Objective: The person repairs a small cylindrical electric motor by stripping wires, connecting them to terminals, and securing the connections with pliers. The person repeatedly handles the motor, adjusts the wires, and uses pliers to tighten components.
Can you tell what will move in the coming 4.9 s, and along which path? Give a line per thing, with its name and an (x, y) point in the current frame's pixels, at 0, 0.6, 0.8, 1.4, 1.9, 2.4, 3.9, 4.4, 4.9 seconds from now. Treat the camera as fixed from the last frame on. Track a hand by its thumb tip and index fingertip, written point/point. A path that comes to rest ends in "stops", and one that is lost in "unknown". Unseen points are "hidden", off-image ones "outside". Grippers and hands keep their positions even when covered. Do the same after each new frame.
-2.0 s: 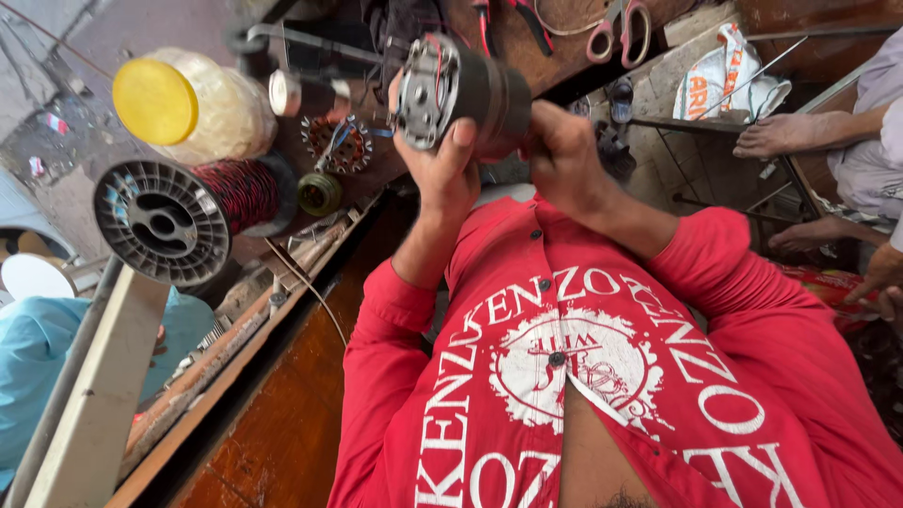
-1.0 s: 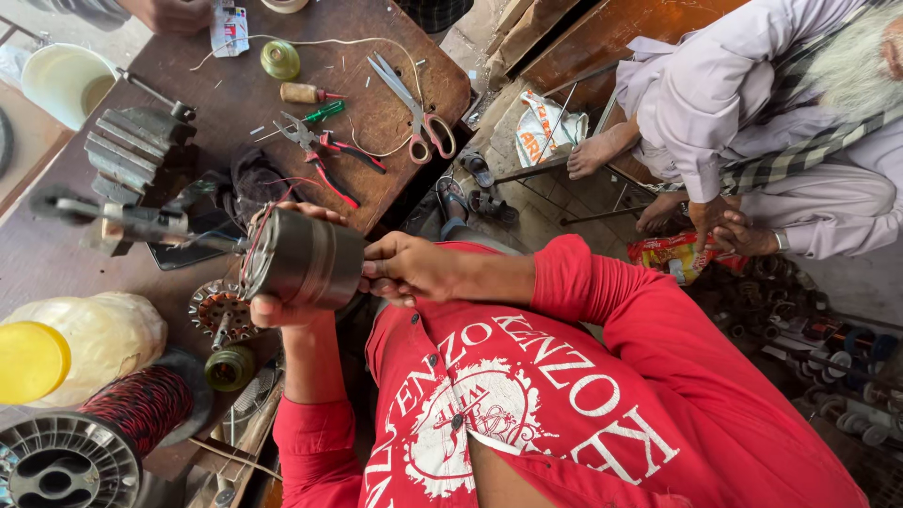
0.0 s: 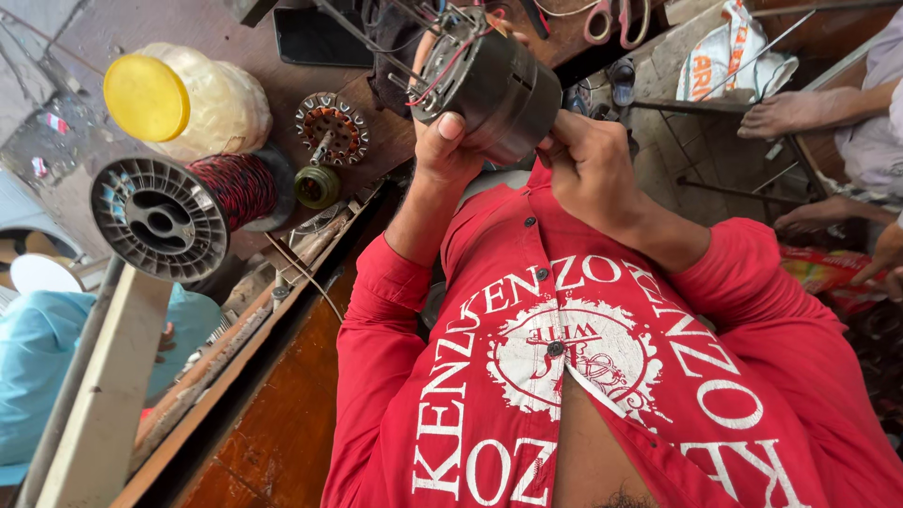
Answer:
cylindrical electric motor with wires: (491, 92) (493, 105) (488, 106) (485, 103) (478, 116) (487, 95) (421, 189) (424, 185) (424, 169)
red-handled pliers: (533, 14) (533, 14) (533, 14) hidden hidden hidden (511, 1) outside (490, 153)
left hand: (453, 126)/(461, 29) (445, 149)/(457, 75) (422, 102)/(454, 57) (461, 161)/(460, 87) (439, 160)/(440, 81) (428, 133)/(432, 61) (377, 193)/(407, 136) (382, 183)/(414, 129) (431, 210)/(399, 114)
right hand: (547, 135)/(542, 137) (562, 140)/(552, 137) (553, 146)/(547, 147) (547, 144)/(537, 149) (541, 150)/(528, 156) (544, 146)/(526, 134) (517, 29)/outside (550, 3)/outside (568, 185)/(543, 130)

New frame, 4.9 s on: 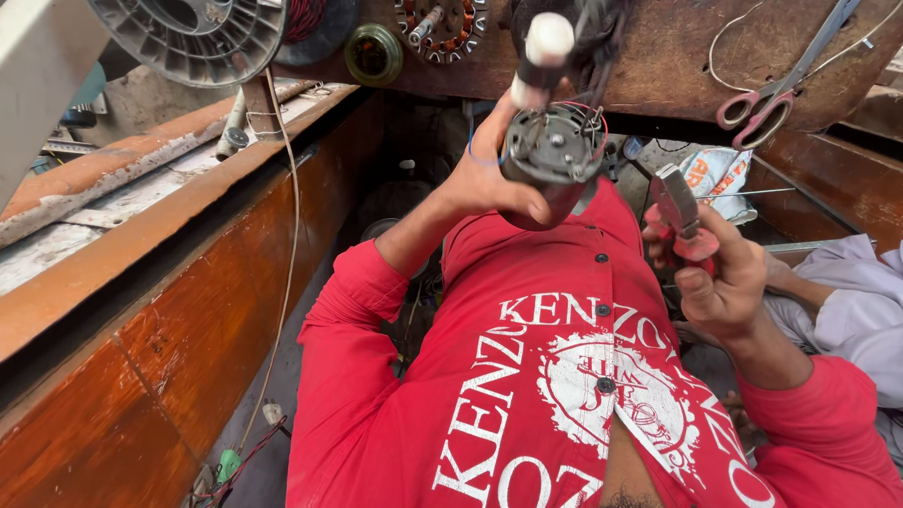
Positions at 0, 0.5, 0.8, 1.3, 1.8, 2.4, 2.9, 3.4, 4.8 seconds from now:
cylindrical electric motor with wires: (552, 162) (551, 158) (559, 141) (555, 118) (551, 161) (561, 171) (613, 130) (597, 149) (585, 51)
red-handled pliers: (686, 226) (687, 247) (697, 260) (622, 221) (764, 230) (713, 217) (697, 132) (719, 138) (726, 53)
left hand: (541, 212)/(557, 82) (571, 236)/(537, 65) (570, 235)/(521, 54) (571, 200)/(507, 23) (500, 228)/(565, 45) (524, 200)/(594, 61) (606, 194)/(577, 49) (601, 198)/(602, 102) (558, 97)/(575, 40)
right hand: (690, 279)/(683, 204) (704, 302)/(677, 233) (730, 315)/(687, 248) (647, 258)/(628, 231) (717, 251)/(803, 177) (699, 229)/(724, 177) (625, 233)/(722, 126) (680, 172)/(747, 113) (672, 105)/(700, 79)

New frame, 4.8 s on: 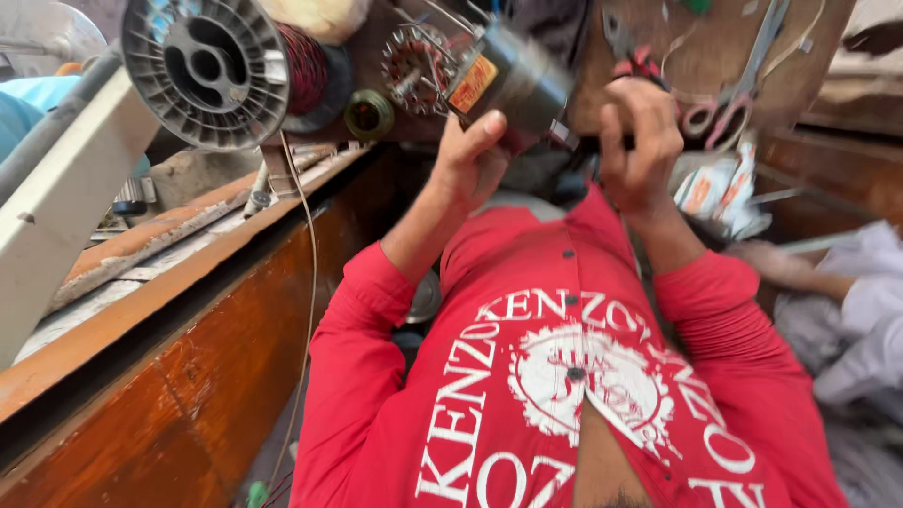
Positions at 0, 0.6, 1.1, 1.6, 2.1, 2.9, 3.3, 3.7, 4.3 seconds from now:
cylindrical electric motor with wires: (511, 82) (520, 86) (521, 109) (530, 100) (544, 96) (533, 102) (516, 132) (524, 129) (538, 113)
red-handled pliers: (634, 66) (634, 66) (634, 66) (634, 66) (634, 66) (634, 66) (619, 60) (636, 55) (653, 169)
left hand: (493, 120)/(505, 76) (503, 131)/(509, 80) (517, 164)/(519, 105) (538, 171)/(517, 100) (564, 158)/(537, 97) (488, 95)/(520, 81) (487, 118)/(526, 100) (495, 105)/(529, 86) (507, 69)/(553, 87)
right hand: (604, 115)/(619, 89) (569, 134)/(587, 123) (561, 156)/(549, 161) (578, 153)/(573, 132) (592, 157)/(585, 142) (557, 165)/(546, 182) (605, 118)/(647, 57) (642, 95)/(660, 60) (641, 161)/(663, 162)

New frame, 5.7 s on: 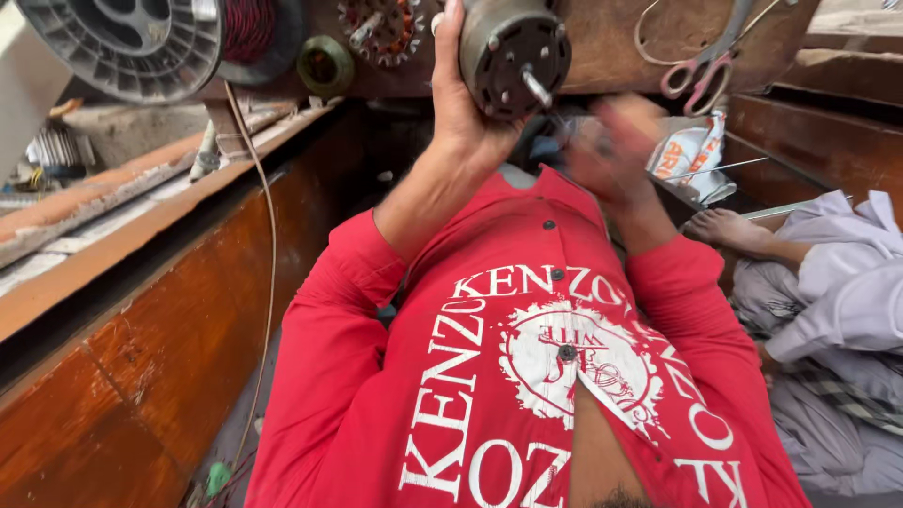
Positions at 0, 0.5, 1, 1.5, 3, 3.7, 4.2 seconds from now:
cylindrical electric motor with wires: (514, 54) (501, 49) (485, 41) (523, 56) (566, 93) (544, 107) (547, 75)
red-handled pliers: (600, 141) (615, 206) (616, 48) (615, 10) stops
left hand: (443, 8)/(510, 8) (429, 16)/(484, 12) (434, 13)/(472, 1) (502, 56)/(470, 14) (539, 157)/outside (516, 160)/(574, 29) (530, 100)/outside
right hand: (594, 137)/(617, 127) (554, 138)/(578, 128) (579, 79)/(615, 37) (579, 115)/(613, 80) (584, 133)/(578, 153) (572, 151)/(571, 173) (568, 138)/(558, 150)

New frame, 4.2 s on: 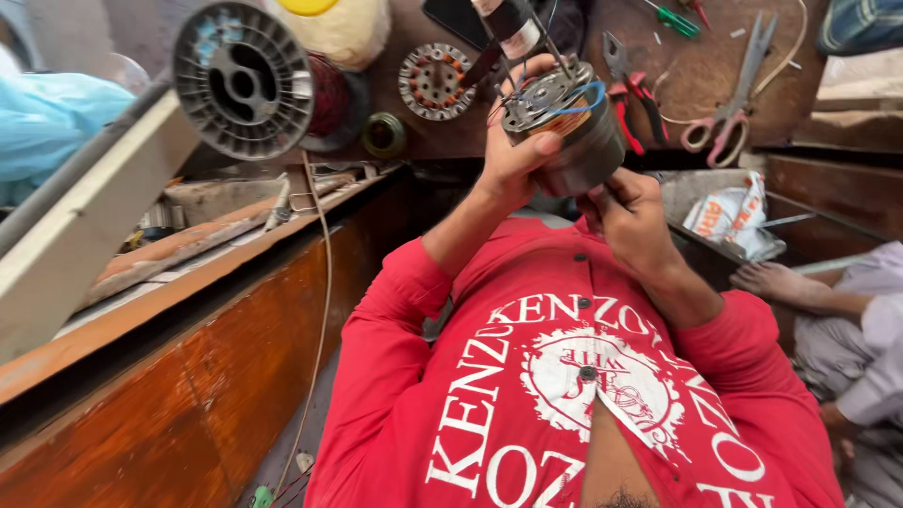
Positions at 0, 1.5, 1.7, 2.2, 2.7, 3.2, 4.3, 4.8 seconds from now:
cylindrical electric motor with wires: (567, 130) (607, 154) (598, 156) (613, 163) (640, 189) (645, 197) (585, 120) (503, 154)
left hand: (552, 145)/(562, 66) (570, 207)/(582, 92) (604, 212)/(569, 106) (605, 236)/(583, 103) (605, 257)/(590, 116) (597, 267)/(595, 128) (598, 155)/(540, 75) (467, 149)/(525, 113)
right hand: (591, 184)/(583, 194) (621, 211)/(614, 229) (619, 207)/(613, 218) (625, 228)/(637, 215) (638, 222)/(655, 208) (648, 201)/(662, 186) (631, 173)/(634, 160) (612, 137)/(651, 74)

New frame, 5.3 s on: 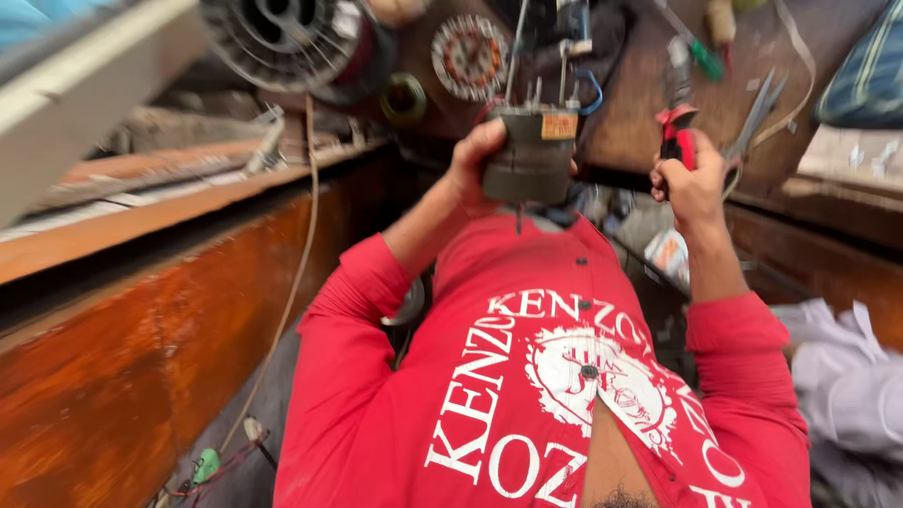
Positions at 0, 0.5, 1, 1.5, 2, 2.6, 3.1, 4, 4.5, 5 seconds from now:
cylindrical electric motor with wires: (533, 155) (552, 165) (553, 163) (547, 158) (543, 149) (575, 113) (588, 108) (578, 134) (556, 153) (548, 164)
red-handled pliers: (679, 119) (602, 213) (608, 212) (645, 253) (655, 168) (650, 110) (650, 110) (643, 120) (665, 161) (677, 182)
left hand: (493, 128)/(560, 130) (533, 135)/(572, 145) (554, 139)/(573, 136) (556, 137)/(564, 130) (547, 124)/(562, 124) (564, 102)/(574, 76) (578, 112)/(573, 71) (546, 92)/(585, 95) (537, 105)/(574, 131) (542, 116)/(564, 133)
right hand: (664, 157)/(666, 142) (625, 244)/(607, 214) (639, 245)/(622, 225) (625, 246)/(625, 217) (660, 191)/(655, 174) (611, 170)/(629, 150) (610, 159)/(610, 162) (632, 149)/(666, 109) (672, 192)/(669, 175) (649, 199)/(645, 171)

